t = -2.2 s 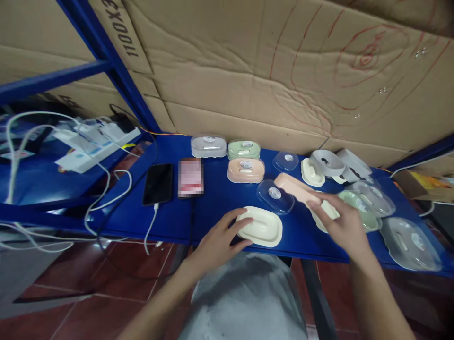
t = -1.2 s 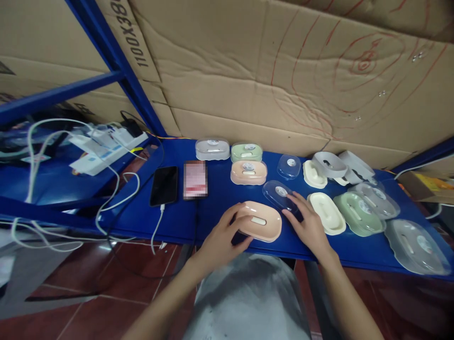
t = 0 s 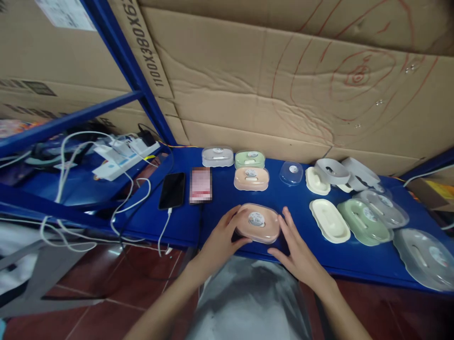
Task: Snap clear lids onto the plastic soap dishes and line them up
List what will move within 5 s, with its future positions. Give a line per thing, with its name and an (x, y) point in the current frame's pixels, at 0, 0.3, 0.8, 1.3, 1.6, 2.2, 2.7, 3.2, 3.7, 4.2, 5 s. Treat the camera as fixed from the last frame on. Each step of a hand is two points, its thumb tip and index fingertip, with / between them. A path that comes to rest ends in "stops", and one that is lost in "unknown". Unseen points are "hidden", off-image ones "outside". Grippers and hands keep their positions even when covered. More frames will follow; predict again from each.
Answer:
pink soap dish: (258, 224) (219, 186) (231, 176) stops
clear lid with sticker: (258, 220) (220, 182) (230, 173) stops
clear lid with sticker: (292, 173) (292, 173) (292, 173) (295, 180) (286, 209) (264, 218) (247, 206) (244, 204) (243, 206) (244, 207) (237, 200)
cream soap dish base: (330, 220) (330, 220) (330, 220) (330, 220) (330, 220) (317, 214) (283, 212) (283, 212) (277, 231) (274, 230) (266, 219)
cream soap dish base: (317, 181) (317, 181) (317, 181) (317, 181) (317, 181) (317, 181) (315, 179) (300, 198) (297, 207) (297, 208) (295, 205)
left hand: (247, 237)/(247, 210) (216, 198)/(207, 179) (226, 186)/(221, 170) (238, 198)/(242, 179) (254, 243)/(267, 227) (253, 234)/(258, 219) (241, 223)/(246, 210) (237, 221)/(244, 208) (262, 242)/(270, 243) (242, 222)/(245, 204) (234, 215)/(236, 199)
right hand: (271, 248)/(278, 216) (272, 244)/(274, 214) (287, 215)/(279, 199) (287, 199)/(289, 186) (289, 237)/(288, 221) (313, 230)/(309, 217) (307, 193)/(312, 180) (316, 212)/(308, 209) (309, 228)/(304, 217) (283, 255)/(276, 240) (307, 216)/(297, 201)

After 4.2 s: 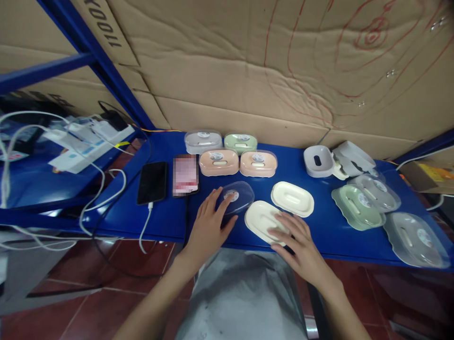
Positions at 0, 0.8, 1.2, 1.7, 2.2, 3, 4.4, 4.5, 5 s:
clear lid with sticker: (235, 198) (227, 191) (228, 191) (226, 190) (225, 190) (224, 191) (258, 211) stops
cream soap dish base: (267, 222) (259, 211) (259, 211) (259, 211) (259, 211) (257, 230) hidden hidden hidden
grey soap dish: (319, 161) (319, 161) (319, 159) (288, 198) (260, 207) (257, 212) (258, 217) stops
left hand: (234, 215)/(235, 195) (224, 208)/(226, 190) (225, 208)/(226, 190) (224, 207)/(225, 190) (223, 209)/(228, 192) (244, 230)/(250, 222) (248, 232)/(255, 217) stops
right hand: (277, 246)/(269, 232) (302, 206)/(293, 191) (308, 171)/(309, 163) (307, 220)/(302, 210) (281, 227)/(270, 218) (268, 233)/(260, 223) (270, 232)/(269, 211) stops

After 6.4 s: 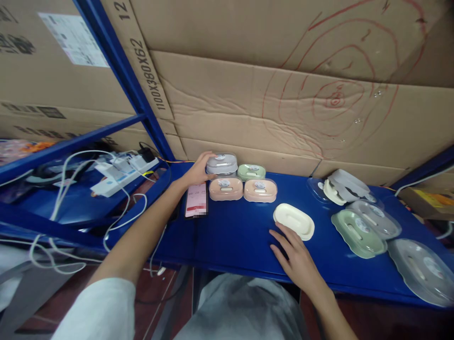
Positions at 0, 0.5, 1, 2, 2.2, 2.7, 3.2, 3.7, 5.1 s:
cream soap dish base: (294, 221) (280, 219) (272, 225) (257, 230) (249, 228) (249, 228) (256, 236) (255, 249) hidden
clear lid with sticker: (319, 189) (319, 189) (319, 189) (295, 196) (295, 198) (295, 198) (295, 198) (295, 198) (253, 226)
cream soap dish base: (333, 193) (333, 193) (333, 193) (304, 191) (287, 209) (279, 218) stops
grey soap dish: (349, 183) (349, 183) (349, 183) (349, 183) (349, 183) (339, 183) (288, 204) (255, 230) (253, 233)
left hand: (218, 176)/(217, 157) (229, 201)/(242, 191) (259, 252)/(269, 235) (248, 245)/(249, 241) (241, 242)/(243, 239) (241, 243)/(244, 240) (245, 251)/(250, 234) (248, 253)/(254, 239) (243, 248)/(247, 229)
right hand: (274, 247)/(268, 232) (283, 236)/(279, 222) (302, 198)/(307, 188) (308, 199)/(305, 194) (295, 229)/(285, 219) (332, 179)/(341, 181) (294, 224)/(293, 212) (256, 254)/(251, 242) (267, 247)/(262, 227)

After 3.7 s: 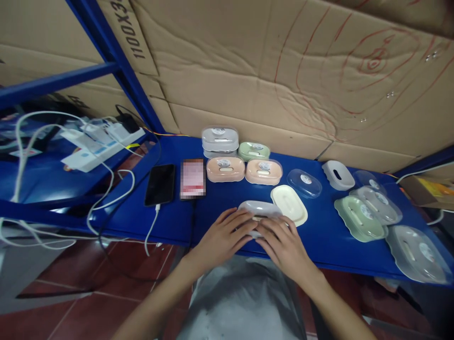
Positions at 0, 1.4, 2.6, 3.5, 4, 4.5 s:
clear lid with sticker: (305, 183) (259, 212) (267, 196) (254, 141) stops
cream soap dish base: (289, 203) (289, 203) (289, 203) (289, 203) (288, 204) (266, 217)
grey soap dish: (260, 215) (259, 218) (267, 202) (254, 146) stops
left hand: (251, 237)/(258, 224) (246, 233)/(252, 214) (243, 228)/(250, 212) (246, 231)/(251, 221) (246, 230)/(252, 219) (248, 234)/(253, 225)
right hand: (260, 239)/(254, 226) (271, 232)/(269, 213) (277, 218)/(275, 198) (259, 154)/(262, 135) (282, 219)/(289, 202) (316, 184)/(320, 173)

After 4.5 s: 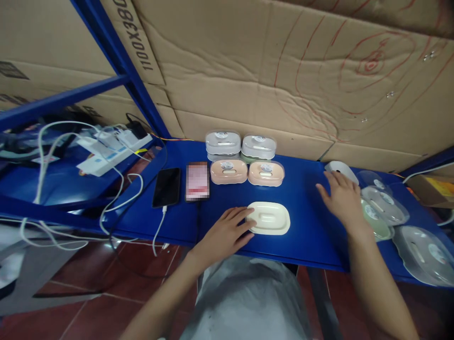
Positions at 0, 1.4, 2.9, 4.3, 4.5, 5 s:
cream soap dish base: (268, 218) (262, 233) (258, 227) hidden hidden hidden
grey soap dish: (342, 173) (264, 216) (258, 210) (255, 221) stops
clear lid with sticker: (375, 182) (375, 182) hidden (259, 217) stops
left hand: (251, 235)/(256, 226) (250, 233)/(255, 225) (245, 227)/(248, 221) (244, 233)/(252, 208) stops
right hand: (318, 185)/(322, 174) (271, 239)/(258, 229) unknown

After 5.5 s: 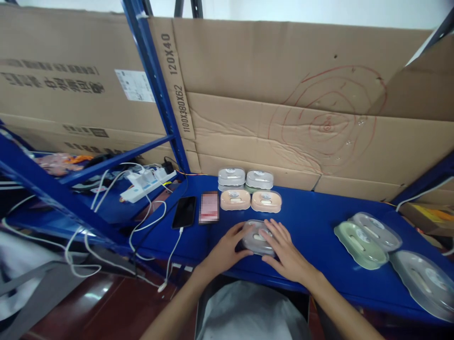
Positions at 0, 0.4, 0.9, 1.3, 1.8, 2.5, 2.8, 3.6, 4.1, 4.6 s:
pink soap dish: (236, 200) (236, 200) (236, 200) (236, 200) (236, 200) (236, 200) (236, 200) (236, 200) (239, 194) (242, 188)
clear lid with sticker: (235, 196) hidden hidden hidden hidden hidden hidden hidden hidden (241, 188)
cream soap dish base: hidden hidden hidden hidden hidden hidden hidden hidden (255, 191) (261, 200)
grey soap dish: (259, 240) (234, 192) (237, 191) (239, 189) (241, 191) (241, 191) (238, 189) (245, 200) (242, 196) (255, 208)
clear lid with sticker: (260, 236) (235, 187) (238, 186) (241, 185) (242, 184) (248, 180) (269, 183) stops
green soap dish: (360, 246) (365, 245) (312, 213) (299, 196) (295, 206) (295, 206) (294, 201) (284, 167) stops
clear lid with sticker: (362, 238) (366, 238) (313, 208) (300, 192) (309, 192) stops
grey soap dish: (377, 232) (377, 232) (377, 232) (377, 232) (377, 232) (322, 216) (325, 210) stops
clear lid with sticker: (377, 226) (377, 226) (377, 226) (377, 226) (377, 226) (333, 199) (337, 197) stops
pink soap dish: (266, 201) (266, 201) (266, 201) (266, 201) (266, 201) (266, 201) (266, 201) (266, 201) (277, 199) (279, 197)
clear lid with sticker: (266, 197) (266, 197) (266, 197) (266, 197) (266, 197) (266, 197) (266, 197) (266, 197) (275, 191) (274, 177)
left hand: (250, 252)/(255, 226) (229, 202)/(227, 185) (240, 198)/(241, 182) (242, 192)/(244, 182) (240, 188)/(244, 179) (245, 193)/(238, 185) (244, 198)/(246, 190) (243, 202)/(249, 194) (228, 188)/(236, 181) (230, 199)/(245, 189)
right hand: (265, 254)/(259, 231) (325, 243)/(333, 225) (308, 217)/(306, 206) (297, 199)/(295, 191) (320, 194)/(319, 186) (323, 202)/(322, 199) (284, 212)/(280, 202) (277, 208)/(272, 192) (280, 206)/(276, 192) (284, 194)/(281, 194)

